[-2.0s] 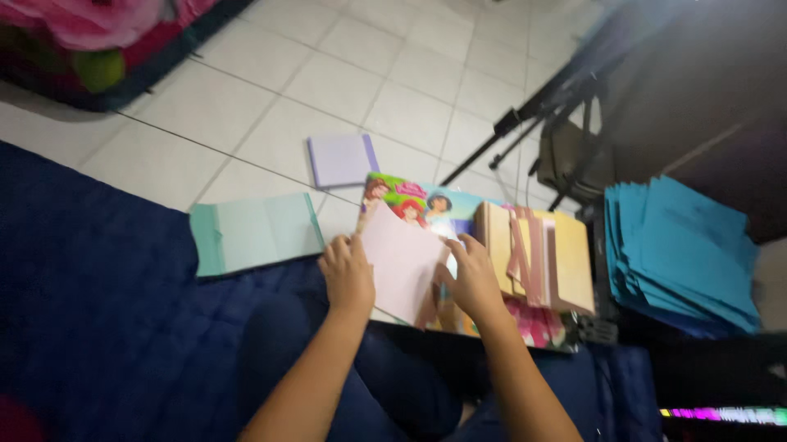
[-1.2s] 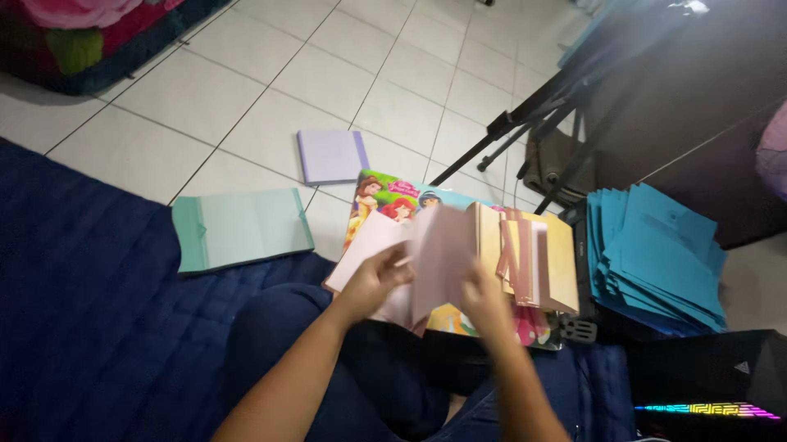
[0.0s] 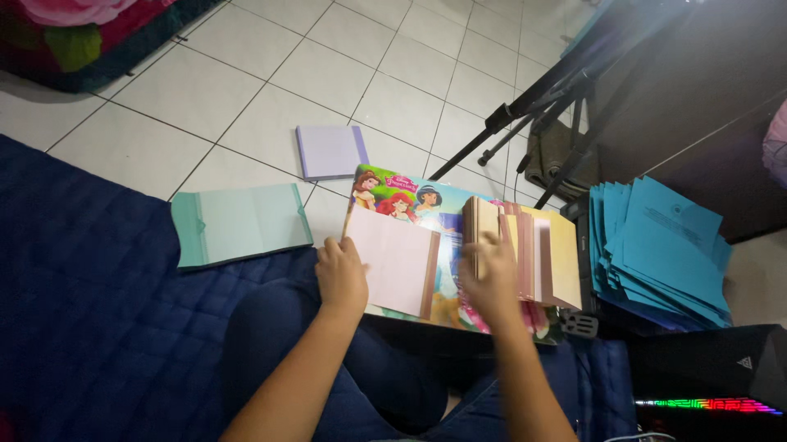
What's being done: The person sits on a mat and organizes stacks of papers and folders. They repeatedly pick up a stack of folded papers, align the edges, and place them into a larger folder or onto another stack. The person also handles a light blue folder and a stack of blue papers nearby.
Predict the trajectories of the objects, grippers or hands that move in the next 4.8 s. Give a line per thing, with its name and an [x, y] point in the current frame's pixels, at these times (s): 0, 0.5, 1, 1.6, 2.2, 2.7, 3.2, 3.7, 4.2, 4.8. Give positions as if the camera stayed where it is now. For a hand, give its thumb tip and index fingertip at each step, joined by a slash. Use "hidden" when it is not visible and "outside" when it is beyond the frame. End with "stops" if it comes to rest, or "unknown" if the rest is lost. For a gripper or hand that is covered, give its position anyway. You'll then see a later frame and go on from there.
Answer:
stack of yellow and brown folded papers: [526, 254] [526, 254] [526, 254] [528, 254] [555, 262] [562, 267] [529, 239] [517, 233] [503, 232] [480, 238]
pink and yellow paper sheet: [392, 263] [403, 305] [407, 290] hidden hidden hidden hidden hidden hidden hidden
left hand: [366, 268]/[345, 245] [403, 264]/[406, 258] [414, 275]/[415, 286] [492, 231]/[454, 222] [548, 257]/[511, 232] [554, 264]/[529, 236] [510, 263]/[489, 221] [503, 279]/[476, 211] [484, 260]/[465, 222] [487, 238]/[453, 218]
right hand: [465, 269]/[475, 252] [436, 284]/[426, 266] [438, 286]/[427, 264] [544, 268]/[569, 260] [559, 265]/[565, 257] [559, 265]/[563, 256] [518, 275]/[530, 235] [506, 273]/[527, 251] [503, 268]/[557, 222] [477, 263]/[495, 235]

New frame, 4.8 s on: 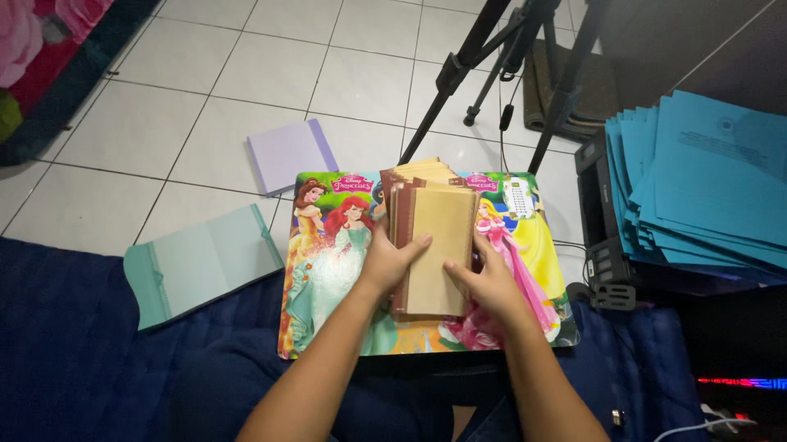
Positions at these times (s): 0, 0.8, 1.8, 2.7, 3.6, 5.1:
stack of yellow and brown folded papers: [433, 243] [436, 248] [451, 254] [439, 262] [430, 256] [419, 253]
left hand: [444, 240]/[408, 216] [401, 286]/[370, 208] [420, 271]/[392, 230] [417, 301]/[382, 227] [414, 295]/[389, 211] [431, 291]/[408, 227]
right hand: [442, 270]/[465, 225] [472, 291]/[485, 241] [485, 272]/[509, 233] [457, 292]/[488, 241] [388, 311]/[391, 241] [426, 309]/[464, 199]

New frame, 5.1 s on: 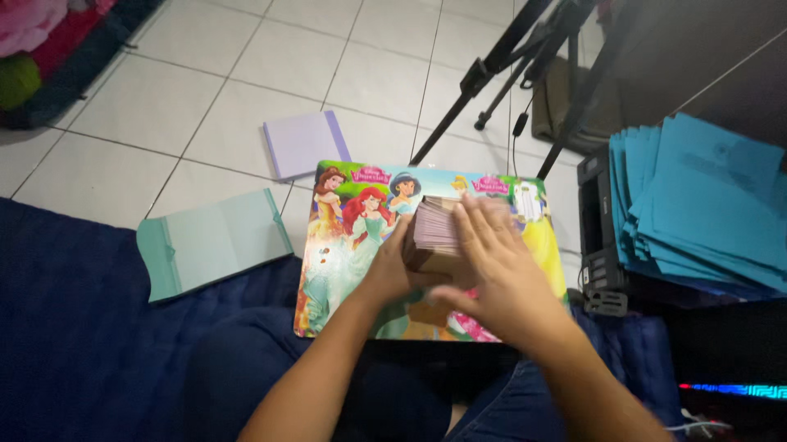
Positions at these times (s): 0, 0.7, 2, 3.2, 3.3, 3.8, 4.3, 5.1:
stack of yellow and brown folded papers: [450, 237] [463, 251] [450, 247] [439, 241] [427, 223] [432, 229] [425, 252] [618, 213]
left hand: [448, 278]/[428, 217] [430, 236]/[443, 222] [454, 280]/[422, 224] [438, 259]/[416, 243] [413, 245]/[407, 241] [437, 257]/[413, 242] [387, 219]/[375, 209] [431, 266]/[419, 233]
right hand: [445, 293]/[490, 192] [483, 282]/[496, 231] [446, 286]/[456, 260] [496, 275]/[479, 253] [514, 290]/[481, 256] [458, 275]/[474, 253] [464, 286]/[472, 270] [631, 251]/[629, 247]

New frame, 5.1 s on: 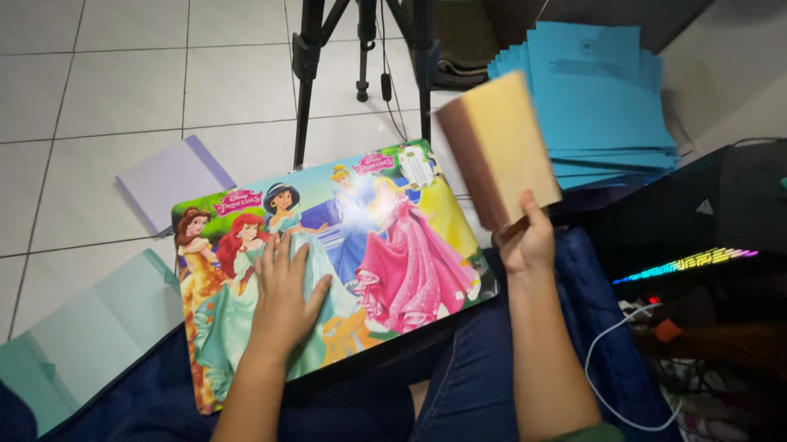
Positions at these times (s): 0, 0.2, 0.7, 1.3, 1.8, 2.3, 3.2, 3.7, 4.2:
stack of yellow and brown folded papers: [498, 151] [505, 133] [476, 125] [472, 138] [466, 150] [459, 152] [484, 126] [377, 221] [375, 222]
left hand: [329, 277]/[307, 246] [334, 277]/[311, 246] [340, 273]/[341, 244] [440, 164]/[441, 155] [437, 163]/[440, 154] [438, 163]/[440, 155] [395, 125]/[412, 129] [341, 252]/[301, 188] [350, 265]/[318, 212]
right hand: [519, 185]/[520, 180] [518, 162]/[526, 157] [485, 141]/[487, 145] [479, 148]/[491, 164] [470, 159]/[477, 169] [470, 159]/[479, 173] [515, 151]/[501, 149] [423, 242]/[425, 197] [419, 257]/[419, 203]

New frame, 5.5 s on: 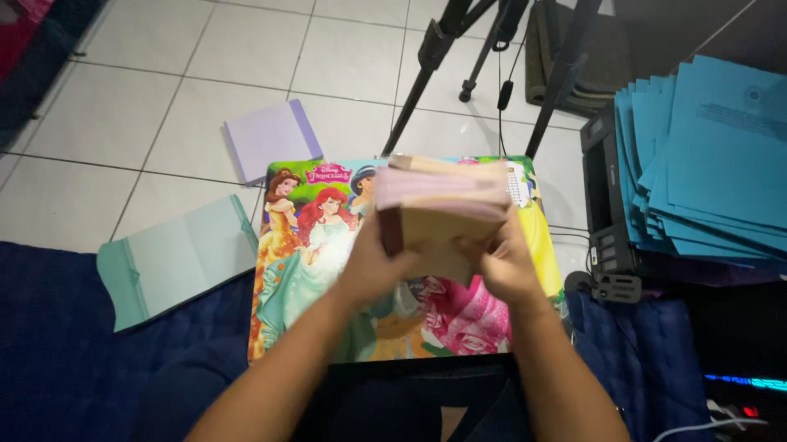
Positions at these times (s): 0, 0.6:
stack of yellow and brown folded papers: [443, 215] [453, 231]
left hand: [425, 237]/[399, 183] [444, 280]/[411, 212]
right hand: [454, 236]/[473, 188] [450, 258]/[458, 244]

